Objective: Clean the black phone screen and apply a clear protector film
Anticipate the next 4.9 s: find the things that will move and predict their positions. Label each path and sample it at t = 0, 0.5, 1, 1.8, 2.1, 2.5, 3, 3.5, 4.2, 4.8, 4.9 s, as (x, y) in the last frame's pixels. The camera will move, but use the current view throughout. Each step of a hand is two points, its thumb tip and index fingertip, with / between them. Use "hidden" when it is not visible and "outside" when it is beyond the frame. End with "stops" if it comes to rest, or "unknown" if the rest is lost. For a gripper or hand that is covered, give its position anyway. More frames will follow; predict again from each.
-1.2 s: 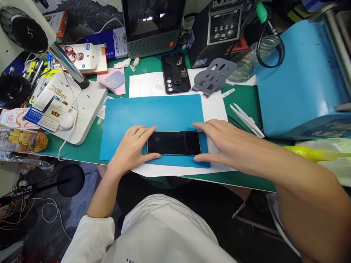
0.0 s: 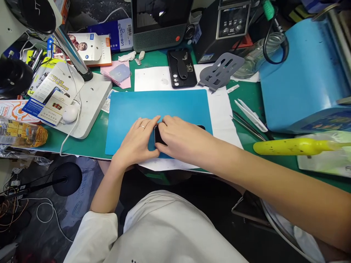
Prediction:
clear screen protector with black border: (158, 135) (160, 135) (161, 135) (163, 135) (163, 134) (166, 132) (180, 133) (177, 133) (177, 131) (177, 123) (178, 117)
left hand: (156, 146)/(164, 117) (157, 147)/(167, 119) (159, 147)/(168, 121) (159, 143)/(168, 120) (160, 144)/(168, 119) (162, 146)/(167, 121) (165, 146)/(168, 118) (166, 144)/(167, 116) (164, 144)/(166, 114) (164, 129)/(165, 109) (162, 119)/(164, 105)
right hand: (160, 139)/(163, 136) (159, 140)/(164, 140) (157, 142)/(162, 138) (158, 142)/(162, 137) (160, 142)/(162, 136) (161, 140)/(169, 137) (200, 146)/(202, 114) (206, 144)/(199, 116) (204, 143)/(196, 116) (214, 124)/(198, 116) (213, 113)/(197, 114)

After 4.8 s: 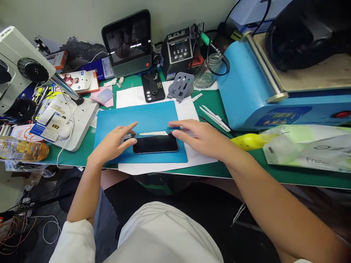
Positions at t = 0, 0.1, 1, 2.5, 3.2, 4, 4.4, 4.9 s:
clear screen protector with black border: (154, 132) (153, 127) (152, 120) stops
white cleaning cloth: hidden hidden (128, 132) (175, 142) (164, 145) (166, 144) (166, 159) (155, 149)
left hand: (135, 138)/(138, 122) (133, 131)/(137, 119) (123, 130)/(126, 127) (185, 166)/(173, 139) (172, 163)/(164, 135) (158, 145)/(169, 135) (158, 161)/(165, 146) (141, 143)/(141, 137)
right hand: (172, 132)/(166, 126) (170, 123)/(164, 124) (181, 138)/(172, 131) (184, 138)/(177, 129) (184, 137)/(175, 127) (172, 148)/(166, 137) (175, 159)/(168, 162) (162, 142)/(155, 136)

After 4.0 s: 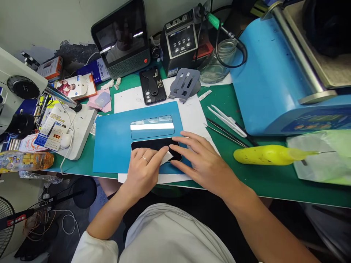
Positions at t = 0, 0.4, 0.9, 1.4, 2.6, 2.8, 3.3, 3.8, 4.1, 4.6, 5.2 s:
white cleaning cloth: (166, 157) (166, 176) (155, 160) (174, 158) (177, 164) (160, 156) (126, 150) (119, 150) stops
yellow needle-tip squeeze bottle: (266, 155) (266, 155) (266, 155) (266, 155) (266, 155) (266, 155) (253, 149) (171, 155) (161, 153) (172, 152) (193, 154)
left hand: (158, 157)/(170, 147) (157, 177)/(163, 164) (141, 153)/(141, 146) (186, 177)/(175, 150) (172, 164)/(177, 155) (155, 157)/(160, 147) (122, 150)/(124, 151) (121, 150)/(114, 142) (119, 150)/(116, 143) (119, 151)/(122, 153) (118, 150)/(120, 147)
right hand: (173, 159)/(167, 148) (176, 175)/(168, 179) (162, 153)/(155, 146) (175, 149)/(170, 143) (182, 164)/(176, 164) (200, 173)/(198, 170) (229, 152)/(251, 139) (169, 161)/(162, 144) (160, 157)/(154, 146) (171, 157)/(164, 144) (191, 159)/(186, 144)

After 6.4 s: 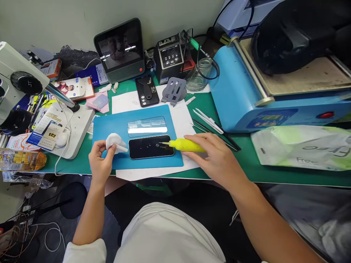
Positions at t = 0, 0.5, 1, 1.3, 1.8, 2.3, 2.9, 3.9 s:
white cleaning cloth: (116, 143) (113, 144) (123, 142) (131, 132) (152, 138) (162, 136) (157, 146) (141, 147)
yellow needle-tip squeeze bottle: (187, 145) (198, 145) (232, 147) stops
left hand: (115, 145)/(110, 145) (111, 146)/(111, 143) (117, 142)/(121, 134) (125, 131)/(129, 128) (142, 139)/(149, 137) (146, 132)/(154, 138) (170, 165)/(171, 149) (160, 167)/(147, 142)
right hand: (185, 150)/(182, 138) (194, 150)/(193, 139) (218, 153)/(230, 144) (216, 154)/(233, 149) (191, 165)/(202, 153) (170, 137)/(162, 141) (173, 154)/(164, 144) (178, 153)/(172, 144)

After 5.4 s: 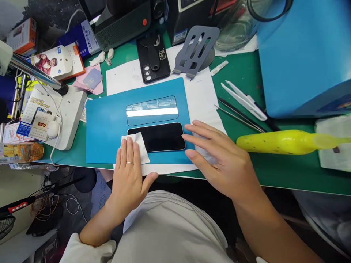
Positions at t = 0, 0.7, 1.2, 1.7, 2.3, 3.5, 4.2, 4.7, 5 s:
white cleaning cloth: (135, 148) (145, 132) (157, 143) (172, 137) (169, 136) (138, 139) (161, 137) (132, 145) (151, 135)
left hand: (156, 170)/(139, 140) (172, 154)/(155, 123) (183, 172)/(164, 136) (208, 169)/(182, 131) (207, 165)/(174, 129) (160, 157)/(146, 132) (189, 172)/(169, 131) (159, 174)/(142, 141) (188, 168)/(166, 129)
right hand: (185, 150)/(177, 137) (189, 143)/(182, 124) (195, 140)/(187, 119) (202, 140)/(197, 113) (204, 148)/(193, 115) (197, 151)/(187, 117) (198, 144)/(183, 114) unknown

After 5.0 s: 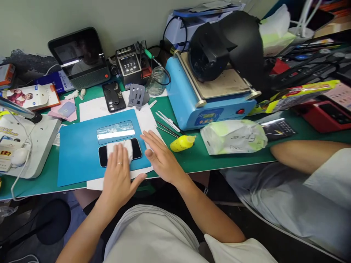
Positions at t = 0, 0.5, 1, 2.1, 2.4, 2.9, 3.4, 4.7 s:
white cleaning cloth: (120, 151) (108, 156) (107, 157) (110, 158) (137, 153) (109, 157) (117, 156) (130, 150)
left hand: (148, 174)/(130, 146) (130, 174)/(112, 151) (126, 172)/(111, 151) (125, 173)/(112, 152) (160, 172)/(139, 149) (127, 169)/(116, 150) (127, 165)/(123, 149) (107, 169)/(106, 156)
right hand: (145, 152)/(138, 136) (145, 155)/(139, 138) (146, 155)/(140, 138) (149, 156)/(147, 130) (149, 158)/(145, 134) (145, 156)/(140, 136) (139, 158)/(138, 141) (131, 156)/(129, 158)

